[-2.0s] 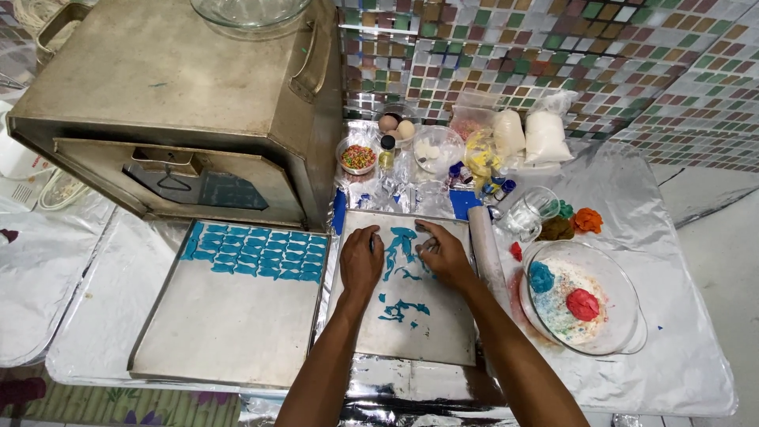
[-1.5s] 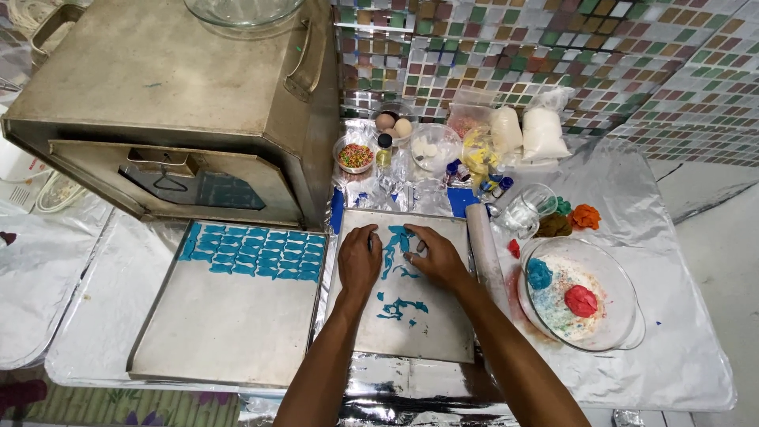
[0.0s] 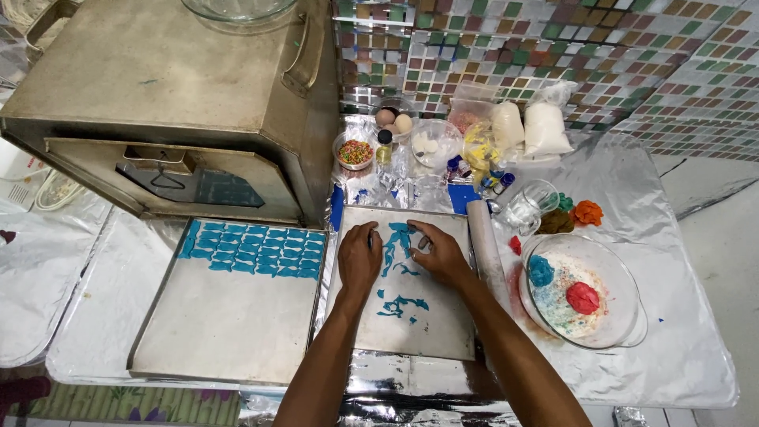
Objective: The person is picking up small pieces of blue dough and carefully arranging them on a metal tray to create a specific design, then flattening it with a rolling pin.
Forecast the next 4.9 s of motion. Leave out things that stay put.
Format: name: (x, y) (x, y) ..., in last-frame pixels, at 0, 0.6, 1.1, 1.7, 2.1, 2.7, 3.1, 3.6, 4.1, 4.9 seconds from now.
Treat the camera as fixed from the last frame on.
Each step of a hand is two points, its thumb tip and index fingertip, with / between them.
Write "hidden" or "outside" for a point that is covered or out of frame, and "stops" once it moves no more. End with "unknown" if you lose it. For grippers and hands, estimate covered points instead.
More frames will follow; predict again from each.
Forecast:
small metal cookie cutter: (422, 242) (422, 242) (417, 241) (415, 241) (406, 241) (406, 241) (406, 241) hidden hidden hidden
right hand: (411, 251)/(408, 220) (414, 252)/(408, 222) (409, 250)/(404, 226) (410, 250)/(403, 229) (411, 250)/(407, 235) (409, 247)/(409, 233) (411, 249)/(408, 233) (406, 246)/(410, 225) (411, 248)/(417, 245) (420, 246)/(420, 248)

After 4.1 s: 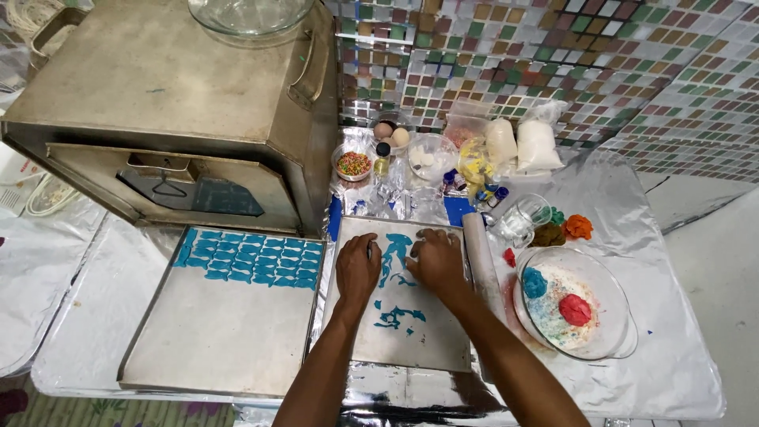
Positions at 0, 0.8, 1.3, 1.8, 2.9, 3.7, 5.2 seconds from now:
small metal cookie cutter: hidden hidden hidden hidden (417, 249) (408, 252) (399, 263)
right hand: (408, 259)/(414, 256) (416, 257)/(417, 259) (403, 261)/(406, 255) (403, 253)/(407, 254) (415, 250)/(416, 250) (405, 256)/(399, 248) (397, 257)/(393, 252)

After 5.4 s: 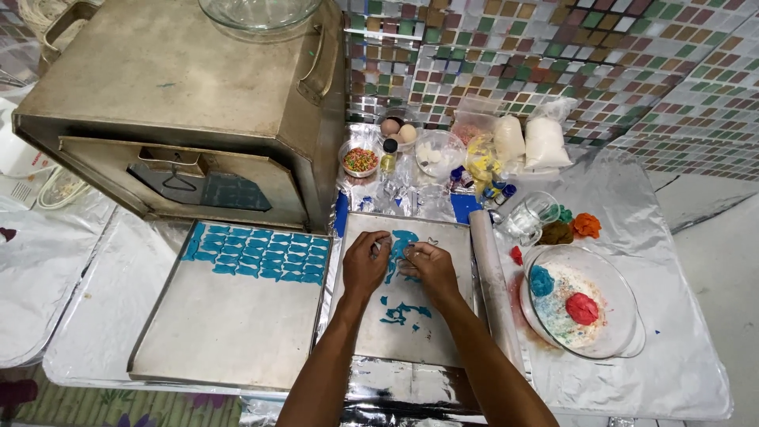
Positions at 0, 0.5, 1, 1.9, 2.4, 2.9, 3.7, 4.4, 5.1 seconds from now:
fish-shaped blue dough piece: hidden hidden hidden (396, 247) (387, 249) (375, 236) (219, 245) (198, 266) (197, 267)
left hand: (385, 242)/(388, 235) (391, 249)/(390, 235) (395, 248)/(396, 243) (388, 259)/(395, 236) (393, 251)/(396, 245) (379, 237)/(381, 229) (228, 247)/(227, 238) (187, 270)/(189, 264) (185, 278)/(174, 261)

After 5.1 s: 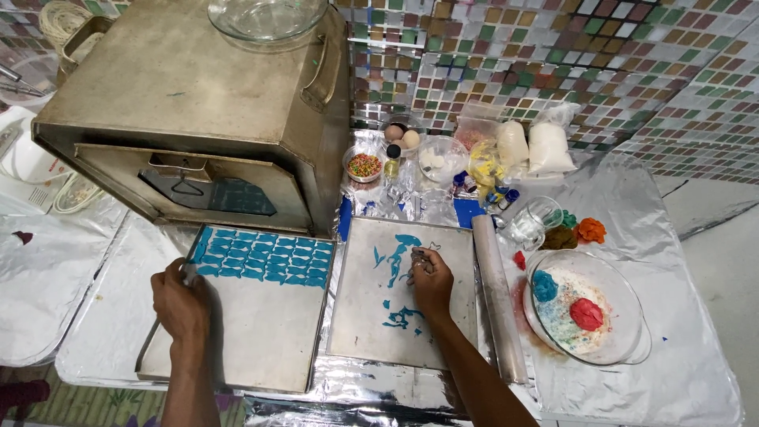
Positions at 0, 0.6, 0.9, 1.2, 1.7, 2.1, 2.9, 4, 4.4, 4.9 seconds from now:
small metal cookie cutter: (421, 257) (421, 258) (421, 257) (420, 258) (421, 259) (421, 258) (422, 258) (427, 258) (426, 258) (437, 263)
left hand: (193, 281)/(183, 265) (192, 278)/(189, 278) (194, 275)/(192, 277) (224, 277)/(210, 268) (289, 286)/(260, 264) (319, 284)/(305, 264) (308, 251)/(283, 239) (393, 262)/(393, 253) (397, 257)/(396, 244) (398, 257)/(397, 248)
right hand: (419, 265)/(414, 250) (418, 266)/(413, 251) (418, 266)/(412, 252) (418, 267)/(413, 253) (418, 262)/(413, 250) (418, 266)/(413, 252) (418, 267)/(413, 254) (427, 262)/(422, 251) (424, 263)/(420, 253) (436, 260)/(432, 250)

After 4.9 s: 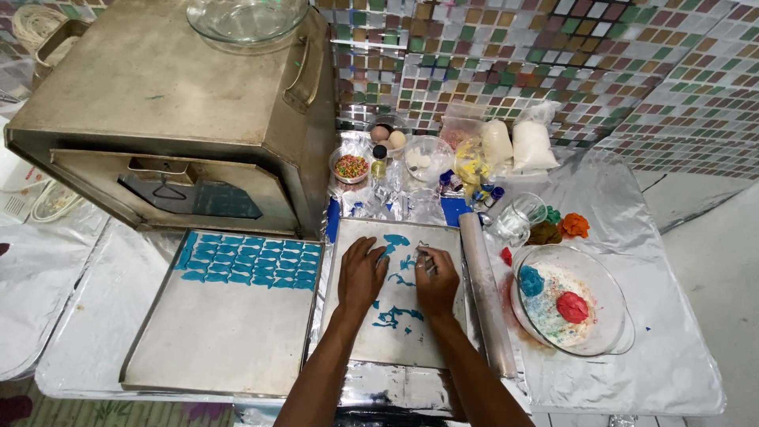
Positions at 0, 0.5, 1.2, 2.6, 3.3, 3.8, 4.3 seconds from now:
small metal cookie cutter: (425, 261) (428, 259) (426, 256) (437, 231) stops
blue dough scraps: (395, 244) (395, 244) (395, 244) (384, 256) (384, 311) (413, 274) hidden
left hand: (386, 256)/(384, 248) (383, 255)/(384, 249) (377, 256)/(382, 250) (353, 256)/(363, 238) stops
right hand: (423, 258)/(419, 249) (419, 265)/(422, 252) (426, 266)/(418, 259) (371, 260)/(387, 235) (372, 319)/(377, 301) (416, 276)/(417, 255) (387, 315)/(383, 308)

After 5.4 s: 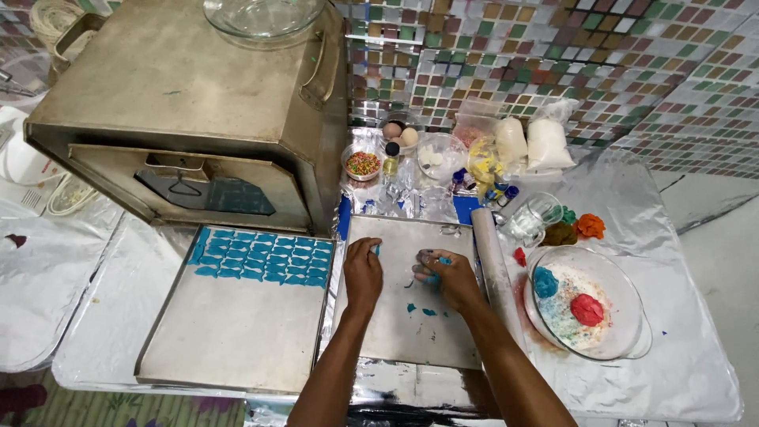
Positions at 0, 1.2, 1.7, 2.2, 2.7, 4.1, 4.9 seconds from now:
blue dough scraps: (439, 262) (416, 294) (429, 305) (414, 291) (395, 247) (433, 302) (423, 280)
left hand: (368, 254)/(380, 242) (368, 255)/(381, 242) (370, 255)/(382, 246) (372, 256)/(383, 246) (354, 257)/(363, 237) stops
right hand: (422, 256)/(419, 256) (425, 313)/(408, 300) (447, 316)/(426, 287) (422, 316)/(407, 291) (394, 257)/(398, 231) (439, 298)/(432, 294) (422, 281)/(418, 276)

